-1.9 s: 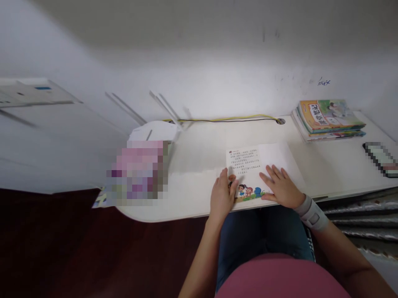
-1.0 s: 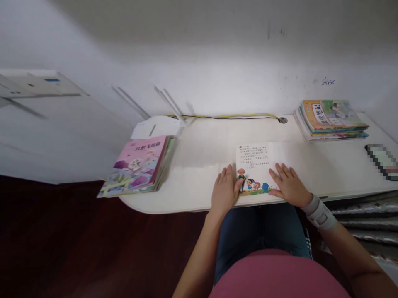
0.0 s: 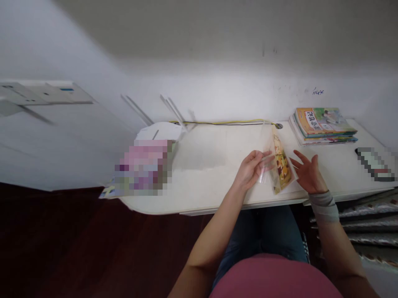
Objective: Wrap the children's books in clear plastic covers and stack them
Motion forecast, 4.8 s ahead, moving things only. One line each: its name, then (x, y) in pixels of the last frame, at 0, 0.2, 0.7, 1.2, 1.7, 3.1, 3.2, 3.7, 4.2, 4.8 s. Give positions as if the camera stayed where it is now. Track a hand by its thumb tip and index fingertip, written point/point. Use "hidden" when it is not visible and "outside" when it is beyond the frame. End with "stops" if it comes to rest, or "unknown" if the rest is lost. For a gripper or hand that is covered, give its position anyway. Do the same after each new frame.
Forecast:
yellow picture book: (283, 164) (289, 168) (267, 172) (284, 170) (279, 171) (277, 174) (277, 174) (277, 175) (274, 174) (268, 174)
clear plastic book cover: (271, 166) (256, 166) (234, 173) (248, 174) (239, 178) (237, 179) stops
left hand: (264, 153)/(260, 159) (236, 163)/(234, 170) (253, 177)/(251, 171) (279, 186)/(273, 171) (247, 177)/(243, 164) (251, 178)/(241, 163) (251, 178)/(241, 163) (250, 179)/(241, 164) (250, 179)/(241, 163) (247, 179)/(239, 163)
right hand: (315, 154)/(292, 150) (309, 162)/(298, 156) (295, 173)/(292, 166) (298, 165)/(291, 152) (256, 173)/(250, 163) (254, 157)/(256, 152) (254, 157)/(256, 152) (252, 157)/(254, 152) (255, 174)/(259, 157) (257, 178)/(254, 160)

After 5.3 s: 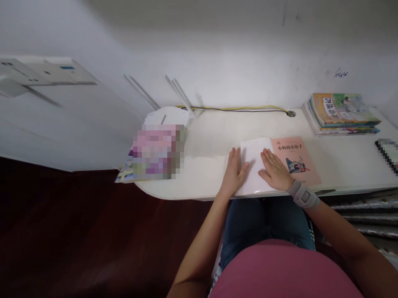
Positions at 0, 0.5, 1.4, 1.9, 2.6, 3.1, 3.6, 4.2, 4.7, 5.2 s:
yellow picture book: (278, 164) (278, 165) (277, 164) (272, 153) stops
clear plastic book cover: (247, 169) (242, 171) (276, 160) (272, 149) stops
left hand: (246, 163)/(238, 149) (225, 167)/(224, 173) (261, 157)/(250, 146) (252, 131)/(251, 133) (277, 144)/(275, 139) (271, 146)/(270, 136) (254, 140)/(247, 129) (256, 135)/(257, 125) (256, 131)/(253, 131) (254, 135)/(251, 136)
right hand: (259, 172)/(261, 153) (254, 183)/(262, 162) (298, 156)/(298, 154) (295, 140)/(293, 141) (293, 133)/(291, 125) (268, 145)/(266, 137) (283, 139)/(282, 139) (284, 137)/(283, 133) (294, 131)/(294, 134) (288, 133)/(290, 135)

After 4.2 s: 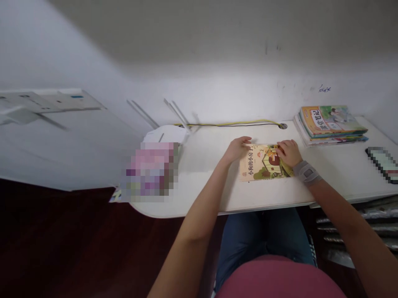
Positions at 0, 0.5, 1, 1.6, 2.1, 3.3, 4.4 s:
yellow picture book: (266, 162) (266, 161) (267, 163) (265, 164) (263, 168) (326, 115) (326, 120)
clear plastic book cover: (266, 162) (266, 161) (267, 163) (265, 164) (263, 168) (326, 115) (326, 120)
left hand: (249, 148)/(250, 139) (248, 145)/(245, 145) (248, 149)/(245, 150) (253, 147)/(248, 148) (246, 160)/(245, 163) (307, 110)/(305, 114) (232, 147)/(238, 146)
right hand: (276, 149)/(276, 145) (284, 143)/(285, 146) (281, 145)/(283, 146) (271, 161)/(276, 150) (269, 163)/(271, 152) (281, 154)/(277, 155) (247, 181)/(262, 157)

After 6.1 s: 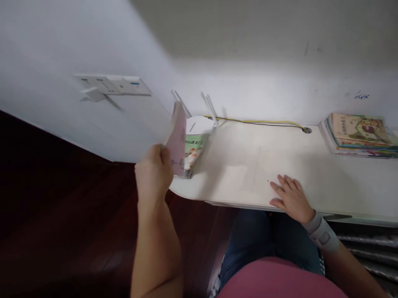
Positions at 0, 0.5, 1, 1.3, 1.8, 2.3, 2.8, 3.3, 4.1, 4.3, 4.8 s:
pink picture book: (178, 141) (282, 171) (285, 167) (284, 170) (261, 166) (262, 167) (261, 165) (269, 165) (271, 165) (275, 162) (269, 166)
left hand: (169, 152)/(169, 150) (264, 170)/(266, 166) (266, 172)/(268, 168) (266, 174)/(267, 169) (242, 170)/(243, 167) (244, 170)/(244, 166) (276, 174)/(278, 156) (297, 187)/(301, 178) (284, 184)/(295, 177) (261, 181)/(263, 169) (289, 190)/(296, 183)
right hand: (272, 200)/(271, 183) (305, 185)/(302, 175) (304, 186)/(301, 176) (305, 186)/(302, 176) (305, 186)/(303, 176) (274, 198)/(273, 182) (283, 190)/(280, 178) (302, 202)/(303, 188) (301, 186)/(294, 178) (303, 185)/(293, 177) (297, 203)/(302, 185)

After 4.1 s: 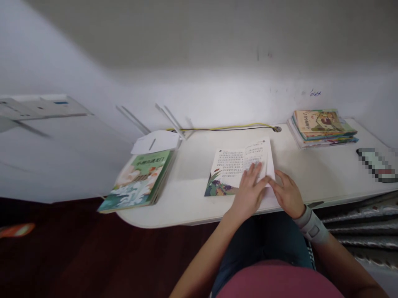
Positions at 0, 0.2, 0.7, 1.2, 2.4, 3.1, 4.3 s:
pink picture book: (241, 171) (244, 168) (243, 172) (244, 175) (247, 181) (248, 182) (252, 177)
clear plastic book cover: (258, 175) (258, 175) (258, 175) (266, 177) (265, 181) (266, 180) (247, 178)
left hand: (259, 187)/(268, 178) (235, 190)/(234, 178) (266, 191)/(272, 183) (272, 195)/(276, 186) (272, 170)/(273, 168) (270, 155)/(271, 152) (211, 189)/(217, 182)
right hand: (275, 186)/(268, 179) (277, 185)/(267, 178) (276, 203)/(278, 184) (277, 203)/(283, 183) (279, 187)/(281, 176) (278, 189)/(280, 176) (272, 189)/(273, 177)

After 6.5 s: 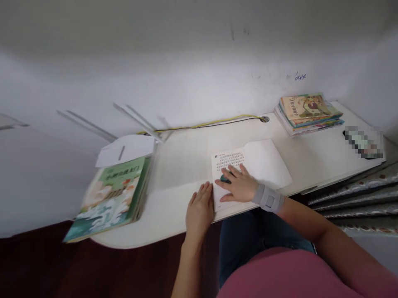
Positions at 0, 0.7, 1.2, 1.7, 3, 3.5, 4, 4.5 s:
pink picture book: hidden (252, 172) (248, 175) (277, 168) (273, 164) (266, 167) (255, 171) (264, 168)
clear plastic book cover: (239, 180) (236, 179) (230, 182) (259, 167) (234, 174) (232, 175) (225, 179) (225, 181)
left hand: (208, 196)/(213, 185) (208, 196)/(211, 184) (205, 191)/(203, 195) (251, 158)/(245, 162) (264, 182)/(254, 168) (253, 185)/(249, 170) (227, 185)/(228, 171) (224, 179)/(225, 170)

